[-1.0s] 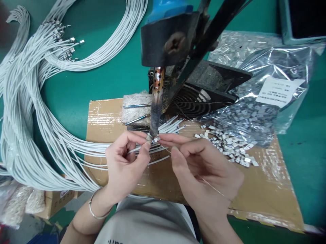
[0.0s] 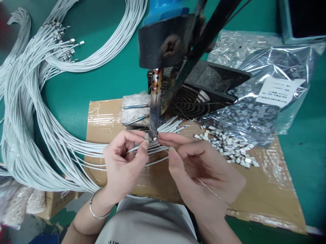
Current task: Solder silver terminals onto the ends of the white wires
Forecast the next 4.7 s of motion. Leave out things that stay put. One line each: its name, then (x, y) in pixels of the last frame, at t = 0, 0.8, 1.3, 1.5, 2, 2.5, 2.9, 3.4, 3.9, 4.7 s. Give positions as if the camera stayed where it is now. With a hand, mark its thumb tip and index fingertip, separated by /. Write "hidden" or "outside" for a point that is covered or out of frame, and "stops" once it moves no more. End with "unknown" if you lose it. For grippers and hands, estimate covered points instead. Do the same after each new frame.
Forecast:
right hand: (165, 151)/(172, 162) (164, 150)/(172, 161) (166, 149)/(171, 160) (166, 148)/(172, 160) (164, 150)/(170, 160) (164, 150)/(170, 160) stops

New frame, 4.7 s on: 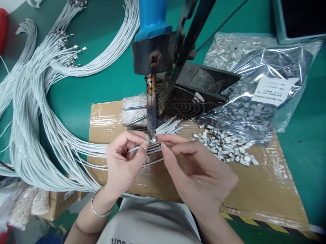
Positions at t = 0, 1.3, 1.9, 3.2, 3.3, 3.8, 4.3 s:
white wire: (133, 149) (150, 165) (149, 183) (145, 190) (145, 191) (148, 196) (146, 181)
thin solder wire: (193, 177) (263, 199) (237, 201) (234, 235) (236, 236) outside (221, 210)
small silver terminal: hidden hidden hidden (171, 199) (171, 198) (171, 213) (168, 183)
left hand: (148, 142)/(147, 147) (143, 167)/(148, 166) (159, 182)/(163, 179) (168, 193)/(163, 201) (167, 190)/(161, 197) (172, 209)/(166, 216) (162, 181)/(159, 187)
right hand: (163, 148)/(166, 158) (224, 157)/(215, 158) (191, 164)/(194, 169) (171, 197)/(168, 202) (171, 196)/(166, 203) (175, 209)/(169, 222) (169, 190)/(165, 185)

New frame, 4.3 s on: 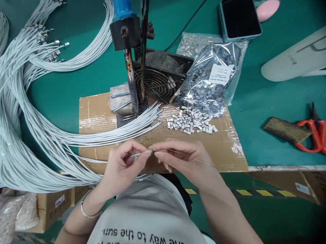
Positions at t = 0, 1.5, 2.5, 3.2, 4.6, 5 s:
white wire: (135, 155) (132, 155) (133, 152) (133, 152) (130, 147) (127, 140)
thin solder wire: (188, 157) (187, 161) (187, 167) (187, 152) (182, 153) (176, 154)
small silver terminal: (153, 151) (151, 146) (152, 145) (154, 144) (151, 138) (146, 130)
left hand: (149, 152)/(147, 158) (148, 149)/(145, 151) (149, 146)/(146, 150) (147, 144)/(145, 149) (143, 139)/(142, 145) (139, 132)/(137, 137)
right hand: (153, 153)/(150, 152) (159, 147)/(152, 148) (162, 149)/(153, 147) (158, 140)/(156, 142) (172, 137)/(165, 128) (157, 138)/(159, 142)

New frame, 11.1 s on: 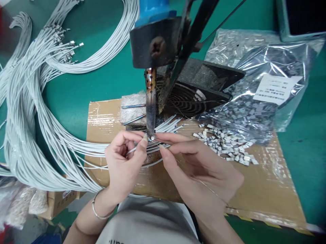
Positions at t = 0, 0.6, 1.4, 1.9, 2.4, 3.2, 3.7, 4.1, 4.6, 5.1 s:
thin solder wire: (195, 178) (193, 177) (192, 177) (192, 178) (192, 178) (190, 177) (190, 177) (190, 176) (190, 175) (188, 173)

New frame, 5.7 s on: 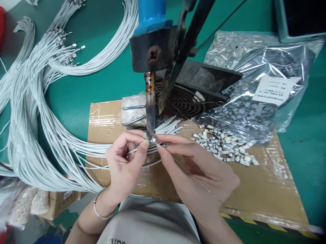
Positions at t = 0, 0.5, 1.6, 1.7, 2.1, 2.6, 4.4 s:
white wire: (133, 151) (133, 151) (139, 166) (144, 180) (142, 180) (139, 214) (140, 176)
thin solder wire: (188, 173) (188, 173) (192, 183) stops
small silver terminal: (154, 140) (154, 140) (165, 159) (172, 177) (170, 170) hidden hidden
left hand: (148, 140)/(148, 146) (147, 139)/(148, 145) (153, 159)/(154, 167) (158, 174)/(159, 182) (150, 179)/(152, 183) (144, 220)/(157, 219) (126, 176)/(132, 176)
right hand: (160, 147)/(160, 154) (160, 147)/(160, 152) (289, 159)/(241, 161) unknown

